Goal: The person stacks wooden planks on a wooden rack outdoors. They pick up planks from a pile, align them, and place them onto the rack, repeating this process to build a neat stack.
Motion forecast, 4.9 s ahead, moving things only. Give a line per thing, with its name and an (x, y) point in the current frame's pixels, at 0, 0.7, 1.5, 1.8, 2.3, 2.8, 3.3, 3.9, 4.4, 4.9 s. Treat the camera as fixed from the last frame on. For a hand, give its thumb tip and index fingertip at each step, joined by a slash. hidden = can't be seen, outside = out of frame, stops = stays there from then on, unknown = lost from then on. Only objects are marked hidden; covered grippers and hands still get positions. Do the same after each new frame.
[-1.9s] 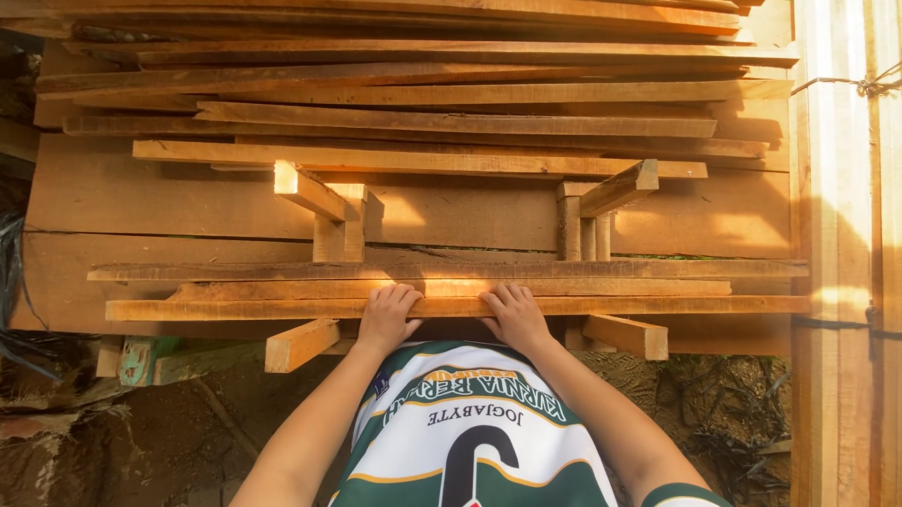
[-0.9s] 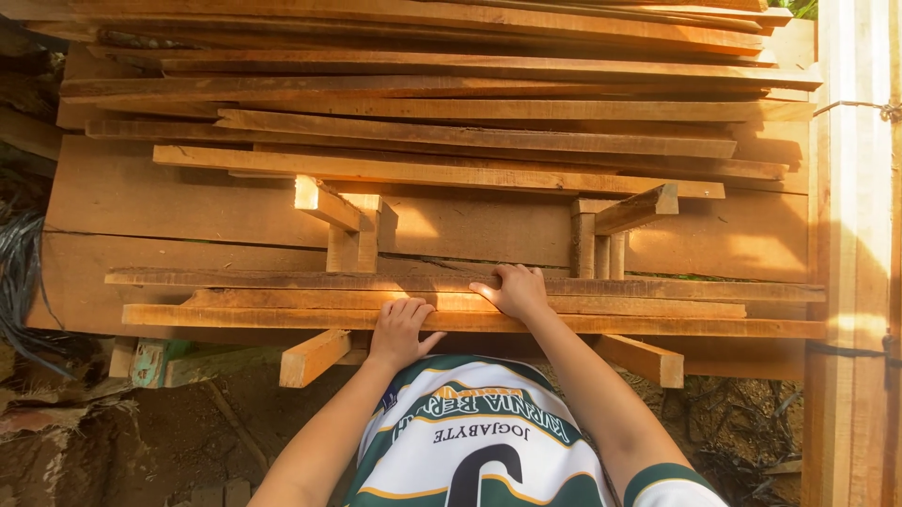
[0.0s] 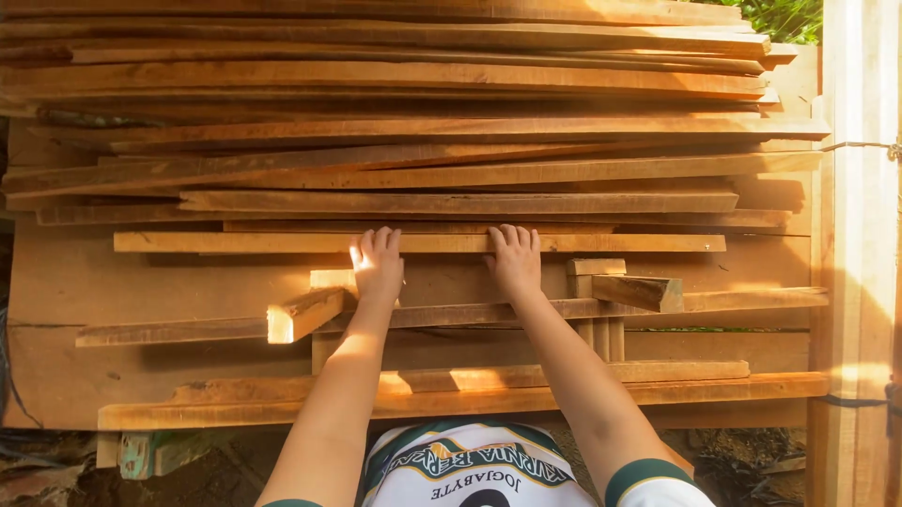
medium light wooden plank: (420, 242) (462, 283) (451, 361) (452, 347) (454, 354) (456, 352) (456, 358) stops
left hand: (400, 261)/(397, 231) (396, 295)/(393, 266) (422, 375)/(420, 348) (423, 352)/(412, 330) (438, 359)/(420, 342) (434, 356)/(423, 335) (443, 368)/(424, 342) (448, 375)/(425, 343) (448, 374)/(421, 347) (447, 375)/(421, 358)
right hand: (487, 260)/(493, 228) (542, 305)/(548, 269) (514, 378)/(517, 346) (507, 362)/(515, 333) (502, 365)/(523, 350) (489, 360)/(499, 341) (495, 365)/(499, 353) (490, 369)/(501, 349) (492, 366)/(503, 350) (488, 374)/(504, 360)

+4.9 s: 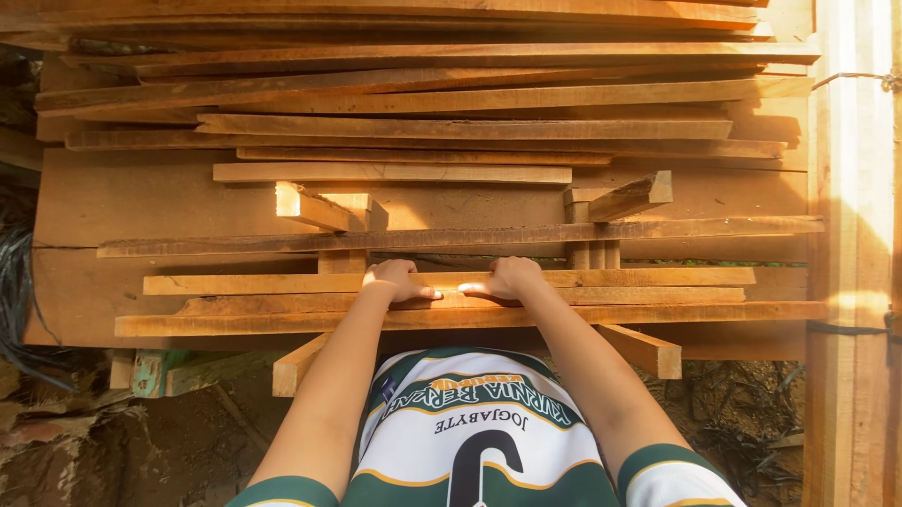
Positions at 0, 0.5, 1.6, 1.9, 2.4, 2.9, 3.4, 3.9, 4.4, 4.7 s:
long dark rough wooden plank: (462, 237) (462, 237) (462, 237) (462, 237) (462, 237) (462, 240) (465, 278) (456, 294) stops
left hand: (439, 296)/(415, 285) (437, 300)/(416, 267) (440, 310)/(415, 267) (439, 308)/(414, 267) (438, 303)/(415, 265) (425, 256)/(397, 222) (413, 294)/(400, 272) (419, 321)/(397, 287) (449, 327)/(441, 279) (446, 329)/(441, 282)
right hand: (477, 287)/(494, 282) (470, 285)/(497, 282) (473, 279)/(487, 274) (472, 284)/(488, 275) (471, 250)/(478, 236) (489, 253)/(493, 231) (475, 290)/(476, 269) (468, 302)/(480, 292) (468, 286)/(481, 261) (466, 276)/(482, 269)

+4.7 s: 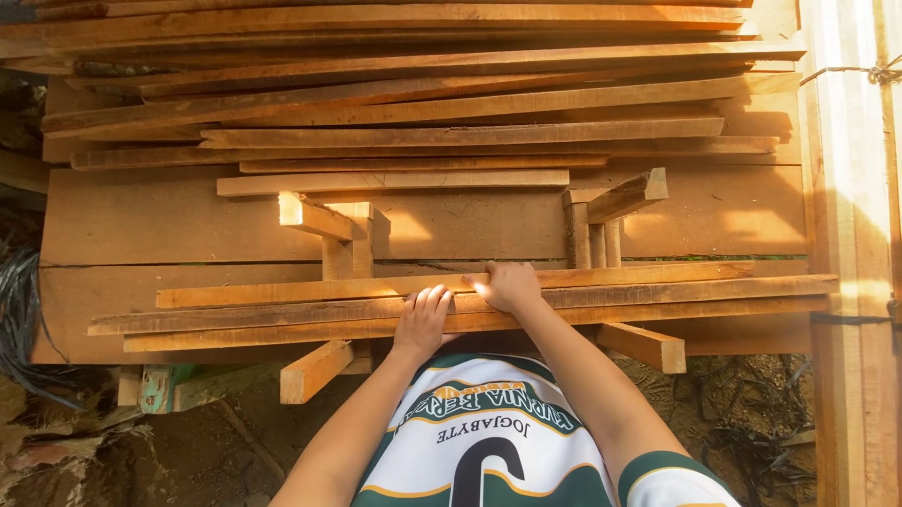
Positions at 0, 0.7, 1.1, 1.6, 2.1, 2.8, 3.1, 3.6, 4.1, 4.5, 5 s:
wooden plank with jagged end: (462, 135) (462, 135) (462, 135) (462, 135) (443, 155) (449, 173) stops
long thin orange wooden plank: (426, 152) (426, 152) (426, 152) (426, 152) (426, 152) (419, 154) (428, 162) (450, 159) (427, 248) (443, 266) (445, 282)
left hand: (455, 338)/(450, 291) (457, 334)/(447, 294) (457, 337)/(448, 295) (438, 209)/(429, 205) (417, 161)/(402, 158) (406, 170)/(391, 156) (412, 177)/(403, 160) (419, 174)/(408, 150) (423, 265)/(415, 241) (431, 280)/(421, 259) (436, 304)/(421, 275)
right hand: (475, 284)/(489, 278) (471, 285)/(485, 284) (474, 271)/(484, 278) (481, 179)/(491, 154) (479, 153)/(496, 153) (483, 167)/(500, 148) (496, 177)/(508, 156) (532, 182)/(553, 157) (507, 258)/(530, 241) (497, 279)/(514, 258) (504, 282)/(512, 269)

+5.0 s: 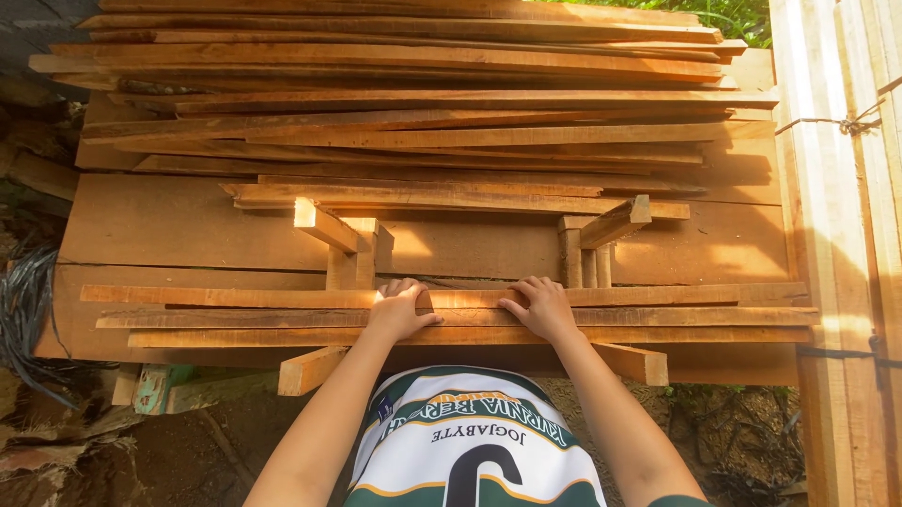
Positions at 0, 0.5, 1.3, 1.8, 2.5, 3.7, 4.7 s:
right hand: (503, 301)/(511, 290) (499, 301)/(507, 288) (489, 311)/(495, 289) (493, 311)/(501, 295) (478, 310)/(480, 293) (475, 305)/(479, 284) (471, 305)/(468, 282)

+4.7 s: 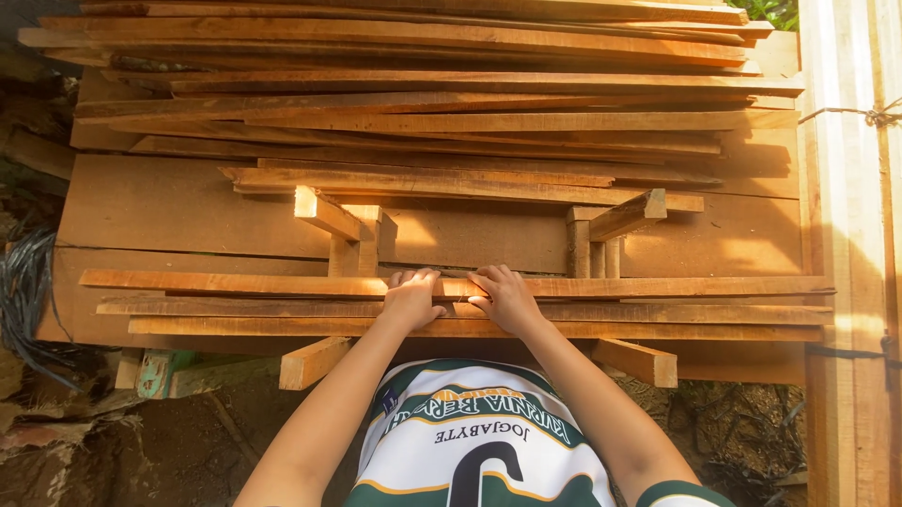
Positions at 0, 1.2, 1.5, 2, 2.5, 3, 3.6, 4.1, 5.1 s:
left hand: (441, 312)/(436, 274) (449, 345)/(435, 282) (448, 344)/(436, 281) (449, 342)/(438, 279) (441, 275)/(435, 266) (444, 261)/(450, 270) (452, 268)/(446, 282) (458, 257)/(456, 259) (415, 148)/(403, 107)
right hand: (473, 301)/(470, 278) (457, 311)/(472, 278) (466, 292)/(474, 280) (438, 271)/(440, 278) (451, 245)/(449, 249) (456, 244)/(450, 251) (478, 216)/(473, 212) (504, 180)/(510, 171) (489, 128)/(508, 96)

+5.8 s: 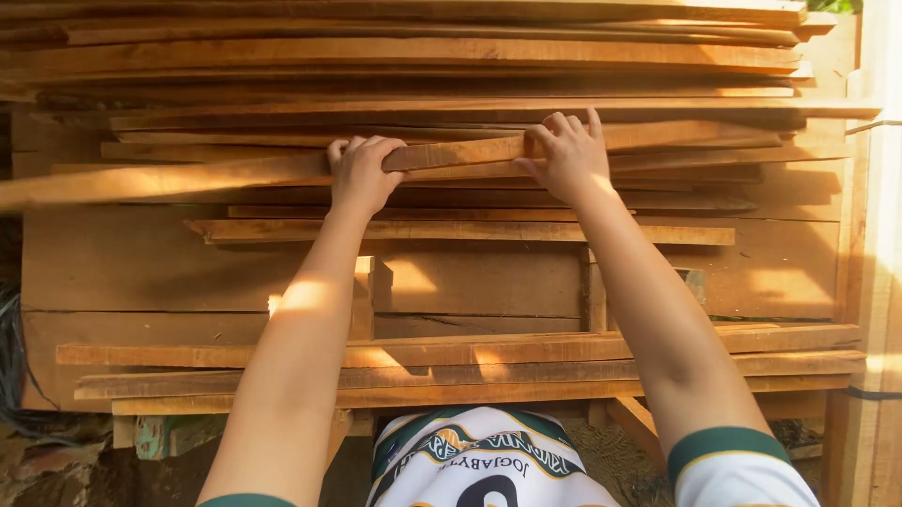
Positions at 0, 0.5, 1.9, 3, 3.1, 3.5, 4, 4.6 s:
long warped brown wooden plank: (416, 158) (477, 343) (442, 411) (477, 417) (469, 415) (478, 404) (476, 409) (473, 410)
left hand: (400, 174)/(403, 147) (434, 371)/(453, 327) (444, 421)/(444, 397) (440, 428)/(442, 408) (438, 426)/(441, 404) (444, 412)/(447, 392) (459, 429)/(454, 395) (487, 386)/(465, 355)
right hand: (521, 164)/(533, 134) (556, 369)/(580, 333) (511, 424)/(514, 406) (510, 433)/(513, 411) (510, 429)/(512, 406) (511, 421)/(511, 398) (509, 421)/(512, 398) (500, 421)/(509, 413)

